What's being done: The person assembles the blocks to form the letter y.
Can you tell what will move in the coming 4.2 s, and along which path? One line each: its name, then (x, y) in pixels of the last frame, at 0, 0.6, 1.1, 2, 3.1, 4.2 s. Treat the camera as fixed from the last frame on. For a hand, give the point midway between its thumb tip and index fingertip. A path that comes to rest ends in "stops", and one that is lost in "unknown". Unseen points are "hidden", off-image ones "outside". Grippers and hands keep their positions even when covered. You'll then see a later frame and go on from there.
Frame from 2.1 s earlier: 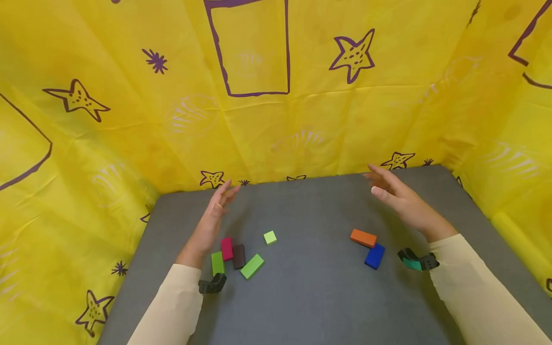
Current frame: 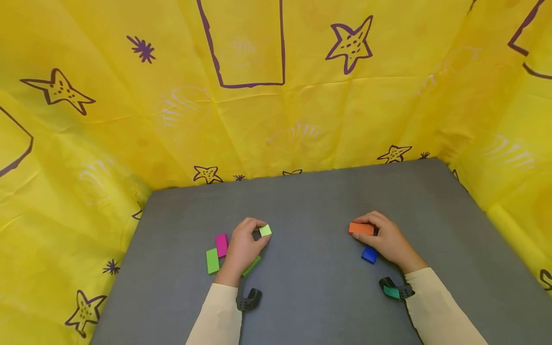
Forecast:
small light green square block: (265, 231) (265, 228) (276, 227) (290, 223) (292, 224) (294, 225)
orange rectangular block: (361, 229) (363, 228) (358, 222) (321, 215) (310, 220) (308, 220)
left hand: (266, 233) (266, 231) (276, 229) (290, 225) stops
right hand: (352, 230) (352, 229) (349, 224) (311, 217) (307, 221) (305, 220)

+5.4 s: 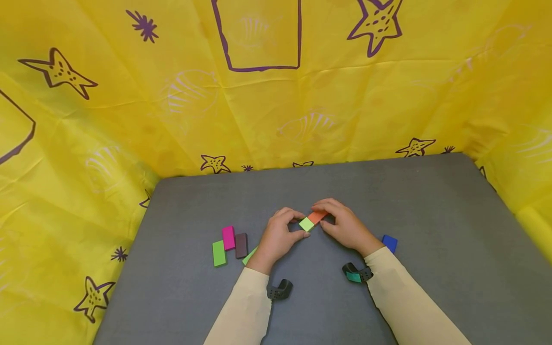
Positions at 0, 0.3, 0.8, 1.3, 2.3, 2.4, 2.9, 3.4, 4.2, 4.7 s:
left hand: (305, 228) (305, 228) (306, 228) (306, 228) (314, 238) (318, 241) stops
right hand: (313, 215) (313, 215) (313, 216) (313, 216) (339, 202) (343, 203) (373, 212) (377, 235) (379, 247) (382, 243)

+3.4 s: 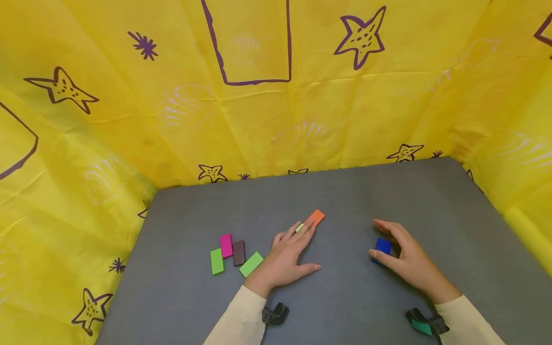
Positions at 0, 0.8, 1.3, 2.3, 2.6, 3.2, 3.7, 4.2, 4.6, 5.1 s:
blue rectangular block: (382, 249) (382, 250) (382, 246) (374, 240) (368, 230) (344, 209) (332, 204) (324, 200) stops
right hand: (370, 238) (373, 249) (375, 245) (371, 240) (366, 230) (341, 210) (328, 202) (320, 199) stops

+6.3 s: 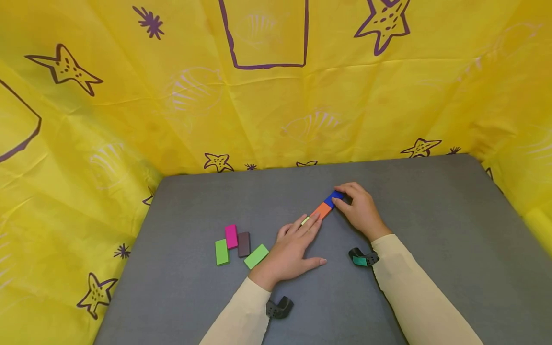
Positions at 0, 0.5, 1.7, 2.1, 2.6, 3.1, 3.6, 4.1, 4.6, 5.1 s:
magenta rectangular block: (231, 237) (231, 237) (231, 237) (231, 237) (231, 237) (231, 237) (231, 237) (231, 237) (232, 237) (223, 225)
right hand: (332, 194) (332, 194) (332, 199) (323, 215) (307, 243) (305, 247) (306, 248) unknown

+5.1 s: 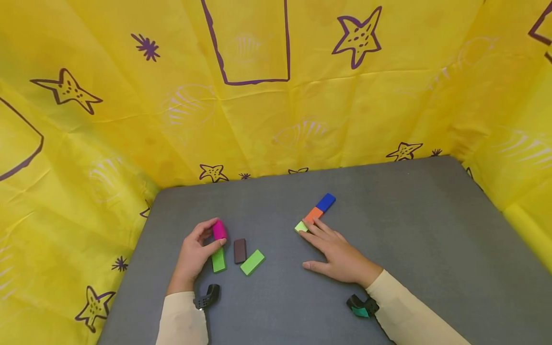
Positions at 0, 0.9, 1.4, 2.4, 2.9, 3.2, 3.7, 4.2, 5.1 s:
magenta rectangular block: (219, 231) (213, 223) (217, 222) (242, 214) (258, 209) (267, 206) (282, 206) (290, 207) (295, 211)
left hand: (217, 231) (209, 223) (213, 223) (240, 216) (256, 211) (265, 207) (279, 207) (287, 208) (291, 211)

